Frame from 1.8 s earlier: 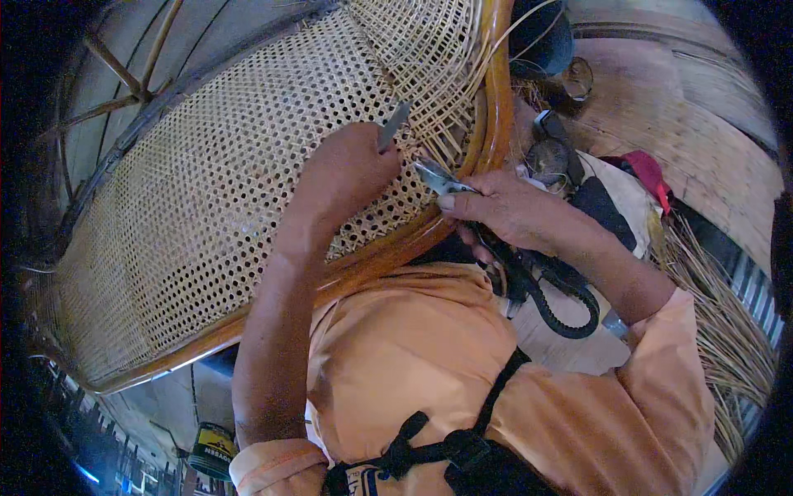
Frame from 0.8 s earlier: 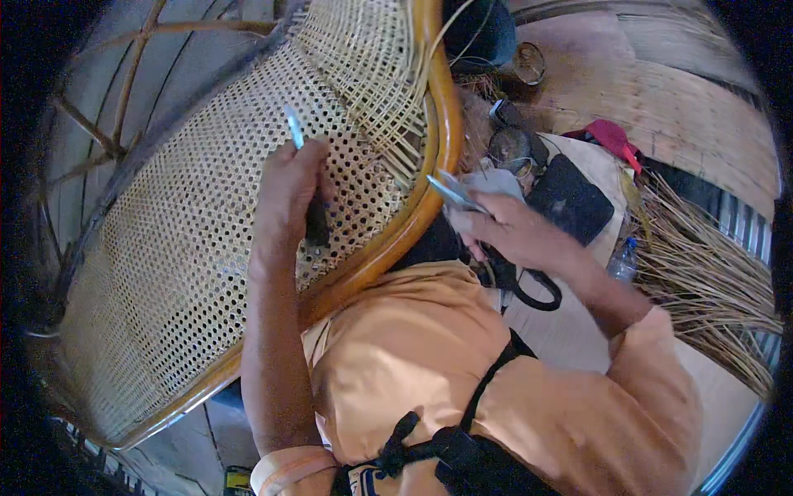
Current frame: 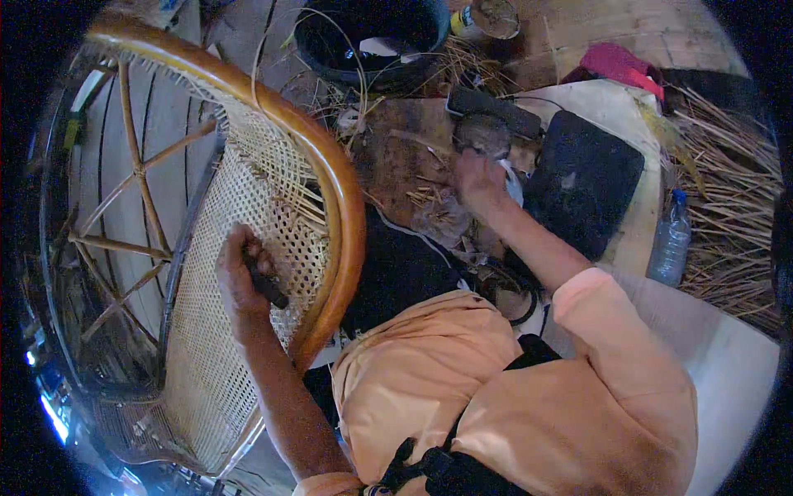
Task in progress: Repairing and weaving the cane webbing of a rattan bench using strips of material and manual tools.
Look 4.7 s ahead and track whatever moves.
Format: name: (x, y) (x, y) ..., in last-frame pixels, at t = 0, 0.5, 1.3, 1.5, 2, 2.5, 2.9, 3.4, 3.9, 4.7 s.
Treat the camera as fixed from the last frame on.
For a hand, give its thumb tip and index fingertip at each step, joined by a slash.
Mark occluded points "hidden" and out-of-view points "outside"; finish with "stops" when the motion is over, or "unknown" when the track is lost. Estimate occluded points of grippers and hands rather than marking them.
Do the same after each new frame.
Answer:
dark-handled knife: (260, 280) (260, 286) (266, 292) (257, 247) (269, 254) hidden hidden hidden hidden (272, 346)
thin white-tipped glue stick: (421, 140) (436, 157) (381, 100) (397, 115) (401, 101) hidden hidden hidden (383, 116) (262, 310)
left hand: (236, 228)/(248, 240) (232, 233)/(247, 245) (248, 237)/(257, 237) (278, 212)/(278, 194) (276, 237)/(272, 238) (251, 465)/(254, 467) (239, 453)/(247, 456) (185, 422)/(202, 427) (314, 314)/(315, 297) (266, 317)/(270, 308)
right hand: (457, 165)/(458, 167) (461, 168)/(467, 167) (398, 95)/(402, 94) (441, 114)/(442, 112) (441, 104)/(443, 101) (355, 113)/(361, 111) (346, 113)/(351, 108) (345, 116)/(347, 111) (415, 102)/(414, 114) (300, 308)/(305, 311)

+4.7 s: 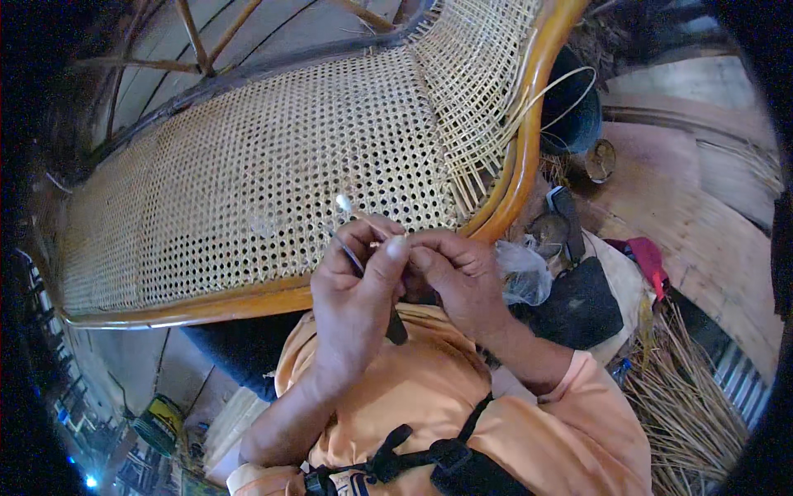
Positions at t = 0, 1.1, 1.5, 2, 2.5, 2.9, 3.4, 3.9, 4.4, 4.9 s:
dark-handled knife: (359, 265) (369, 226) (403, 209) (411, 203) (415, 200) (414, 199) (411, 200) (416, 198) (408, 215) (359, 235)
thin white-tipped glue stick: (370, 222) (398, 219) (428, 223) (433, 219) (435, 222) (435, 221) (433, 222) (435, 224) (427, 245) (389, 235)
left hand: (393, 237)/(390, 229) (401, 219)/(406, 237) (433, 219)/(434, 240) (434, 221)/(433, 243) (440, 216)/(433, 244) (434, 217)/(431, 243) (432, 216)/(430, 244) (441, 215)/(430, 241) (430, 225)/(420, 248) (393, 233)/(393, 254)
right hand: (416, 252)/(403, 255) (448, 183)/(440, 174) (449, 181)/(440, 168) (452, 177)/(440, 147) (449, 174)/(441, 142) (445, 174)/(440, 141) (447, 174)/(441, 141) (448, 175)/(438, 141) (446, 175)/(439, 150) (457, 180)/(444, 171)

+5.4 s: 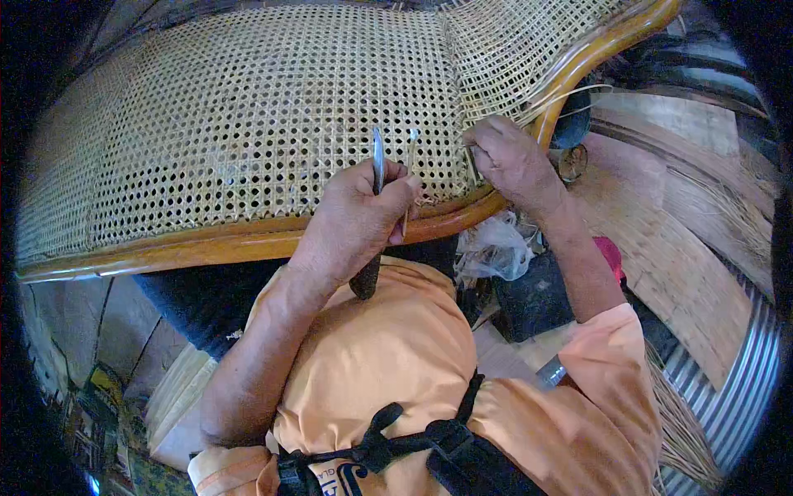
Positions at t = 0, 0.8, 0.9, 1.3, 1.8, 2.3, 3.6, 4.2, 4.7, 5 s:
dark-handled knife: (378, 174) (369, 171) (369, 170) (358, 167) (411, 186) (419, 186) (452, 119) stops
thin white-tipped glue stick: (409, 181) (403, 176) (402, 176) (394, 174) (454, 169) (524, 192) hidden hidden hidden hidden
long curved cane strip: (577, 91) (577, 91) (577, 91) (577, 91) (577, 91) (577, 91) (581, 88) (581, 108) (580, 117) (570, 98)
left hand: (413, 178)/(408, 201) (409, 172)/(408, 186) (408, 171)/(407, 186) (401, 167)/(400, 186) (461, 191)/(454, 197) (449, 199)/(434, 198) (451, 149)/(415, 149) stops
right hand: (480, 149)/(473, 139) (473, 143)/(473, 134) (473, 142)/(473, 133) (474, 139)/(481, 132) (479, 195)/(474, 187) (501, 210)/(496, 204) (561, 92)/(563, 99) (579, 99)/(567, 105) (589, 112)/(575, 110) (552, 114)/(553, 105)

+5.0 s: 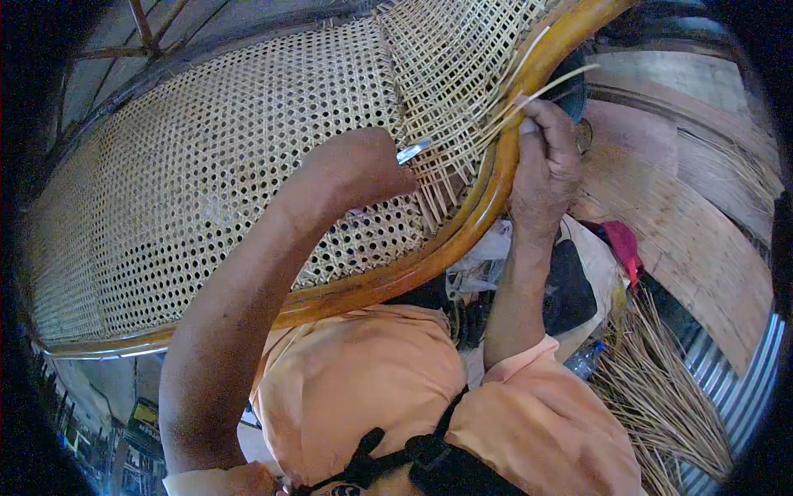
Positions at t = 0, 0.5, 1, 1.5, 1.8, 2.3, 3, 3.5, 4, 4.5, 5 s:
dark-handled knife: (409, 153) (415, 149) (422, 150) (428, 150) (425, 148) (391, 290) (386, 278) (378, 207) (413, 121) (541, 93) (552, 110)
long curved cane strip: (545, 89) (544, 100) (555, 99) (566, 95) (561, 84) (563, 93) stops
left hand: (405, 180)/(373, 182) (408, 176)/(375, 174) (410, 176)/(380, 171) (415, 173)/(383, 176) (415, 177)/(384, 184) (377, 292)/(364, 281) (373, 287)/(355, 283) (398, 220)/(367, 215) (510, 115)/(514, 86) (530, 118)/(505, 100) (558, 136)/(526, 116)
right hand: (522, 120)/(522, 107) (498, 148)/(499, 133) (504, 165)/(491, 146) (499, 154)/(498, 142) (496, 155)/(494, 140) (477, 183)/(481, 176) (499, 170)/(506, 162) (456, 302)/(463, 289) (468, 313)/(467, 300) (470, 228)/(485, 208) (504, 176)/(496, 157)

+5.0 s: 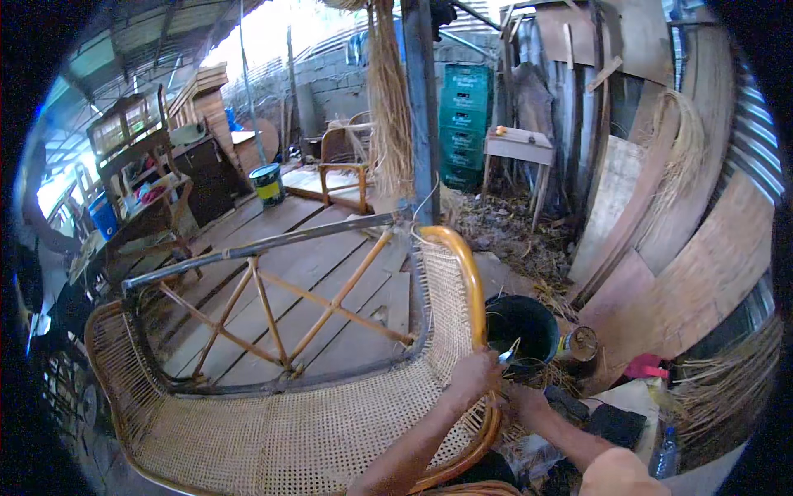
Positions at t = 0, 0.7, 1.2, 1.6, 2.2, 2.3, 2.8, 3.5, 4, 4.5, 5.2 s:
dark-handled knife: (503, 357) (425, 469) (459, 464) (471, 429) (468, 420) (474, 439) (461, 465) (546, 420) (505, 440) (494, 454) (525, 439)
long curved cane strip: (514, 346) (514, 379) (514, 405) (494, 424) (511, 404) (508, 425) (529, 419) (592, 394) (553, 395) (590, 399) (548, 410)
left hand: (509, 365)/(497, 367) (486, 464)/(479, 464) (473, 459)/(472, 466) (480, 435)/(472, 441) (479, 422)/(477, 428) (483, 439)/(478, 441) (477, 461)/(474, 463) (550, 429)/(552, 418) (517, 444)/(516, 453) (510, 458)/(508, 467) (524, 444)/(520, 442)
right hand: (505, 396)/(503, 392) (521, 457)/(520, 451) (518, 406)/(513, 401) (506, 420)/(497, 418) (555, 409)/(553, 409) (536, 445)/(533, 446) (540, 415)/(539, 415) (580, 405)/(577, 405) (560, 380)/(557, 379) (581, 409)/(586, 410) (552, 410)/(546, 417)

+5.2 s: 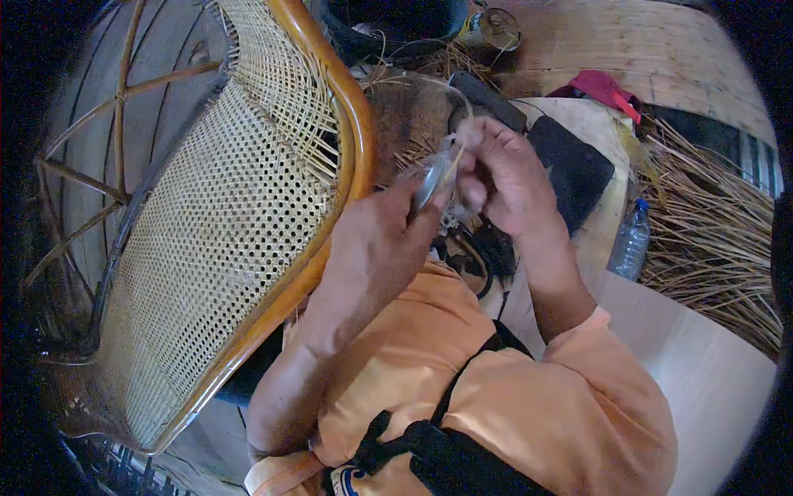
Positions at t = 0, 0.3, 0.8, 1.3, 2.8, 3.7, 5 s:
dark-handled knife: (428, 188) (327, 236) (388, 201) (385, 159) (354, 154) (362, 154) hidden
long curved cane strip: (466, 124) (383, 128) (413, 137) (450, 149) (454, 82) (443, 113) (340, 105)
left hand: (428, 204)/(420, 193) (361, 218)/(357, 184) (415, 200)/(421, 180) (423, 188)/(421, 191) (383, 154)/(388, 153) (387, 156)/(384, 157) (319, 143)/(310, 154)
right hand: (475, 126)/(463, 139) (494, 223)/(502, 211) (495, 244)/(503, 229) (483, 213)/(466, 180) (440, 110)/(432, 104) (496, 212)/(497, 203) (347, 89)/(363, 81)

